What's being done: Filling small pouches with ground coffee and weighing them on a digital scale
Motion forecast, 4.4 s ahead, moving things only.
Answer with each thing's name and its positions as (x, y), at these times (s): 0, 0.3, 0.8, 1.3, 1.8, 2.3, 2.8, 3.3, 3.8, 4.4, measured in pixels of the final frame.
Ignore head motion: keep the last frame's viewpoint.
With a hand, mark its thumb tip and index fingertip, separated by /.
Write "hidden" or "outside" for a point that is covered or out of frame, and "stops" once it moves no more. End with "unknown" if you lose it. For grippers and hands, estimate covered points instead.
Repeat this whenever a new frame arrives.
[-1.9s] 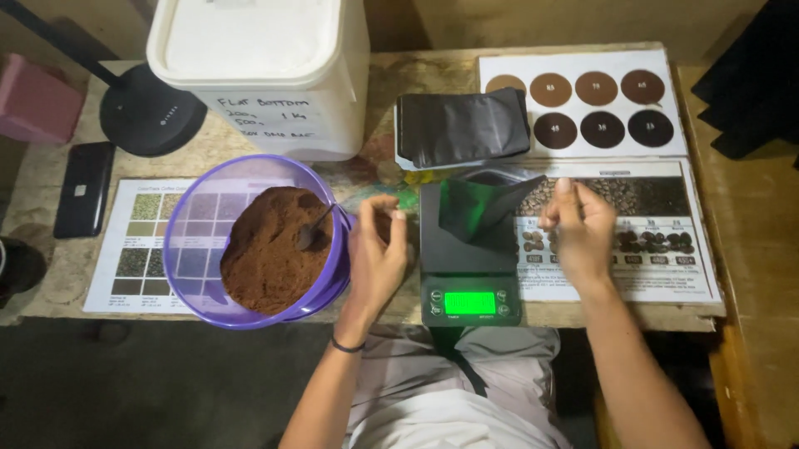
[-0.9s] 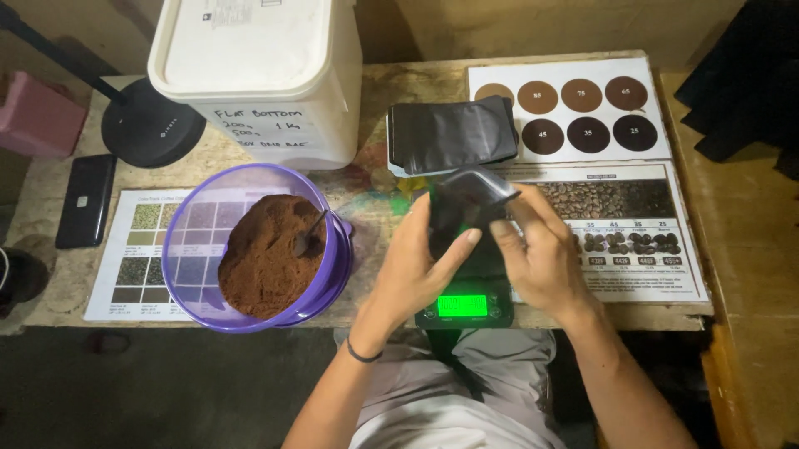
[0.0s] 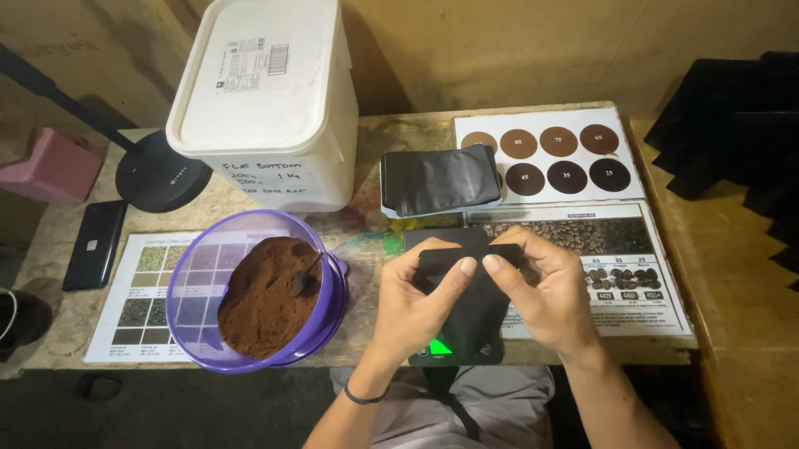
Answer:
black coffee pouch: (469, 293) (469, 289) (477, 278) (549, 258) (688, 202) (746, 179) (748, 173) (724, 186) stops
left hand: (470, 261)/(471, 263) (474, 265)/(474, 265) (447, 262)/(441, 275) (527, 262)/(517, 267) (680, 202)/(664, 206) (725, 177)/(713, 181) (709, 191)/(712, 170) (630, 216)/(635, 192) (441, 211)/(416, 182) (439, 208)/(400, 159)
right hand: (488, 259)/(484, 270) (483, 260)/(482, 265) (516, 258)/(514, 267) (599, 237)/(598, 236) (651, 228)/(715, 217) outside/(775, 185) (794, 190)/(782, 178) (655, 185)/(676, 200) (466, 184)/(489, 142) (450, 193)/(471, 178)

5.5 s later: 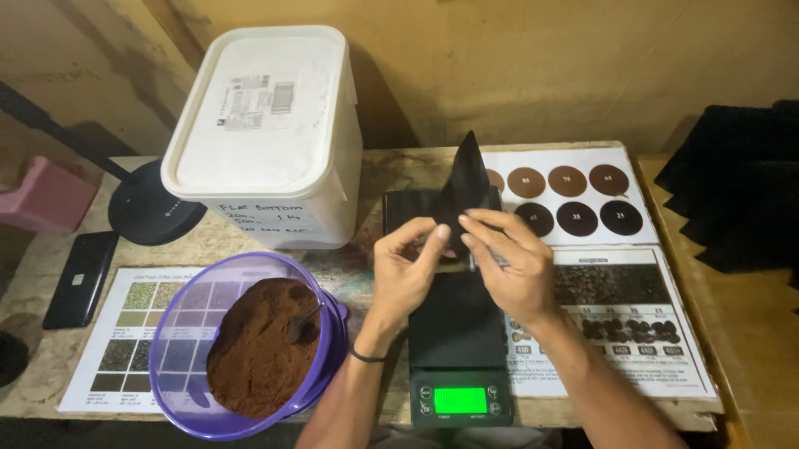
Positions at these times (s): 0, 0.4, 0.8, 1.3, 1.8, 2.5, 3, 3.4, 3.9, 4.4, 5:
black coffee pouch: (463, 193) (451, 219) (449, 218) (445, 213) (448, 222) (467, 216) (467, 215) (469, 218) (475, 221) (483, 224) (502, 237)
left hand: (447, 231)/(452, 231) (462, 246)/(457, 226) (459, 242)/(456, 229) (460, 248)/(465, 248) (459, 246)/(461, 249) (479, 265)/(460, 271) (417, 218)/(405, 197) (415, 216)/(407, 209) (419, 214)/(424, 225) (418, 217)/(427, 235) (439, 246)/(441, 228)
right hand: (464, 234)/(458, 218) (467, 237)/(461, 226) (466, 237)/(459, 226) (470, 241)/(462, 231) (483, 238)/(476, 235) (485, 236)/(488, 236) (492, 246)/(496, 230) (493, 242)/(495, 229) (503, 245)/(506, 232) (514, 243)/(515, 224) (542, 247)/(532, 222)

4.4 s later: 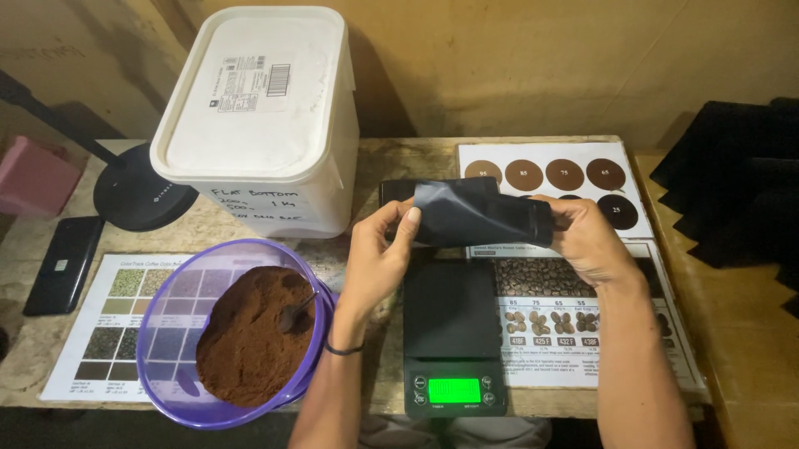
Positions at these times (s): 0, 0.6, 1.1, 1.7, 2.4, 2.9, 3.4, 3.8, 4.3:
black coffee pouch: (482, 215) (501, 228) (502, 214) (452, 255) (392, 348) outside outside outside outside
black spoon: (295, 313) (295, 313) (295, 313) (295, 313) (295, 313) (286, 318) (257, 303) (212, 312) (238, 328)
left hand: (417, 206)/(425, 225) (438, 236)/(441, 219) (429, 222)/(429, 189) (464, 291)/(445, 218) (420, 371)/(370, 299) outside/(286, 420) outside outside/(135, 439) outside/(112, 424)
right hand: (513, 234)/(513, 216) (541, 239)/(530, 214) (550, 237)/(551, 198) (475, 301)/(470, 288) (393, 372)/(360, 330) (299, 312)/(306, 302) (229, 301)/(231, 301) (202, 309)/(199, 307) (223, 310)/(225, 315)

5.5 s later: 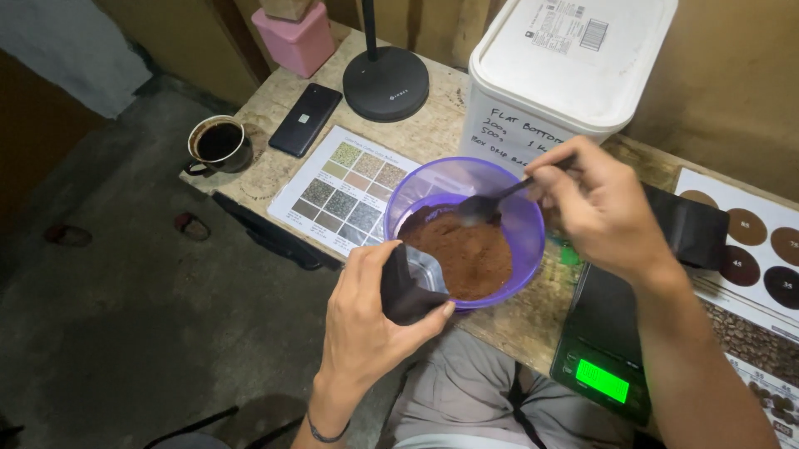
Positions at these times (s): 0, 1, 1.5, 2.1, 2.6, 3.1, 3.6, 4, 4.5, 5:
black coffee pouch: (412, 284) (415, 271) (425, 268) (410, 275) (418, 264) (431, 261) (426, 283) (398, 284) (403, 271) (419, 264)
black spoon: (492, 201) (496, 208) (454, 263) (443, 239) (495, 207) (460, 259) (489, 227) (488, 221) (454, 243) (495, 208)
left hand: (448, 302)/(398, 246) (448, 288)/(400, 238) (458, 289)/(408, 232) (447, 293)/(394, 237) (452, 283)/(401, 229) (471, 285)/(414, 225) (468, 301)/(411, 245) (440, 296)/(385, 251) (447, 292)/(384, 232) (455, 285)/(400, 223)
right hand: (543, 172)/(531, 173) (547, 167)/(539, 172) (499, 262)/(467, 268) (457, 231)/(451, 235) (541, 173)/(534, 176) (506, 259)/(478, 261) (515, 208)/(510, 208) (515, 217)/(511, 213) (469, 227)/(469, 223) (549, 167)/(548, 179)

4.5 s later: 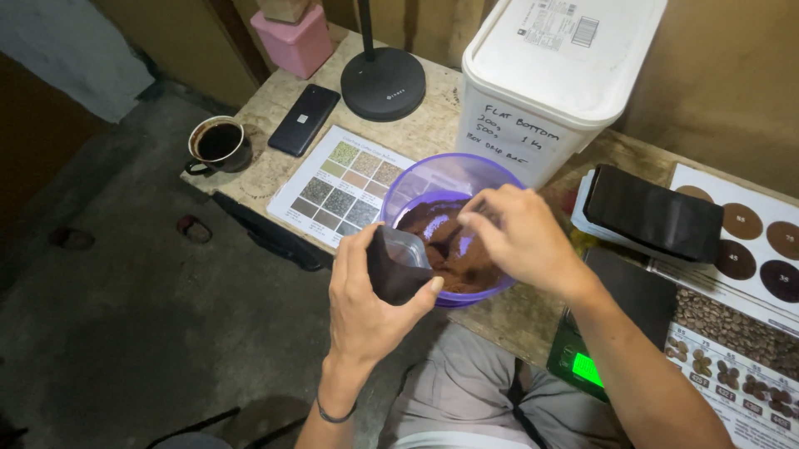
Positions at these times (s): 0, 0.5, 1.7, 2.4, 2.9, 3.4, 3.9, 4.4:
black coffee pouch: (398, 264) (414, 257) (438, 278) (536, 258) (668, 264) (665, 283) (656, 283) (655, 288)
black spoon: (449, 238) (488, 202) (471, 242) stops
left hand: (440, 283)/(379, 225) (448, 276)/(394, 216) (490, 293)/(421, 242) (609, 273)/(527, 223) (636, 267)/(644, 261) (632, 276)/(640, 275) (607, 257)/(615, 253) (583, 255)/(570, 263)
right hand: (463, 220)/(463, 217) (539, 159)/(537, 171) (524, 205)/(502, 191) (576, 313)/(583, 306) (703, 287)/(712, 277) (689, 307)/(694, 294) (697, 319)/(704, 300) (749, 306)/(716, 329)

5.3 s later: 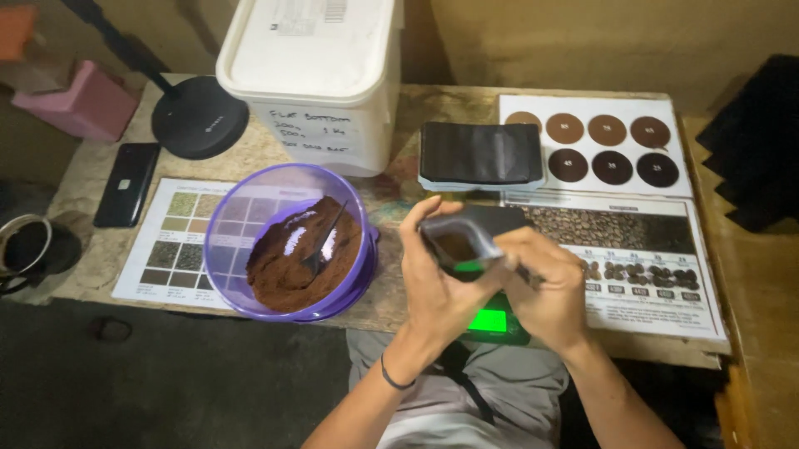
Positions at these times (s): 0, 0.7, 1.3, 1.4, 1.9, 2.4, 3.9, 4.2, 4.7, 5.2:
black coffee pouch: (459, 244) (308, 334) (238, 340) (241, 337) (238, 316) (247, 309) (368, 251) (454, 215) (498, 214) (500, 223)
black spoon: (321, 249) (321, 249) (306, 261) (294, 264) (276, 233) (232, 303) (330, 251) stops
left hand: (512, 261)/(438, 201) (350, 340)/(301, 310) (269, 341)/(211, 341) (269, 338)/(209, 344) (262, 320)/(201, 328) (271, 317)/(209, 320) (402, 252)/(349, 243) (408, 226)/(411, 200) (460, 220)/(463, 220) (433, 222)/(441, 208)
right hand: (494, 256)/(483, 258) (362, 268)/(362, 270) (329, 233)/(319, 241) (308, 240)/(303, 245) (290, 213)/(276, 213) (243, 294)/(219, 293) (400, 309)/(395, 296) (461, 231)/(468, 236) (518, 228)/(518, 222) (527, 235)/(528, 220)

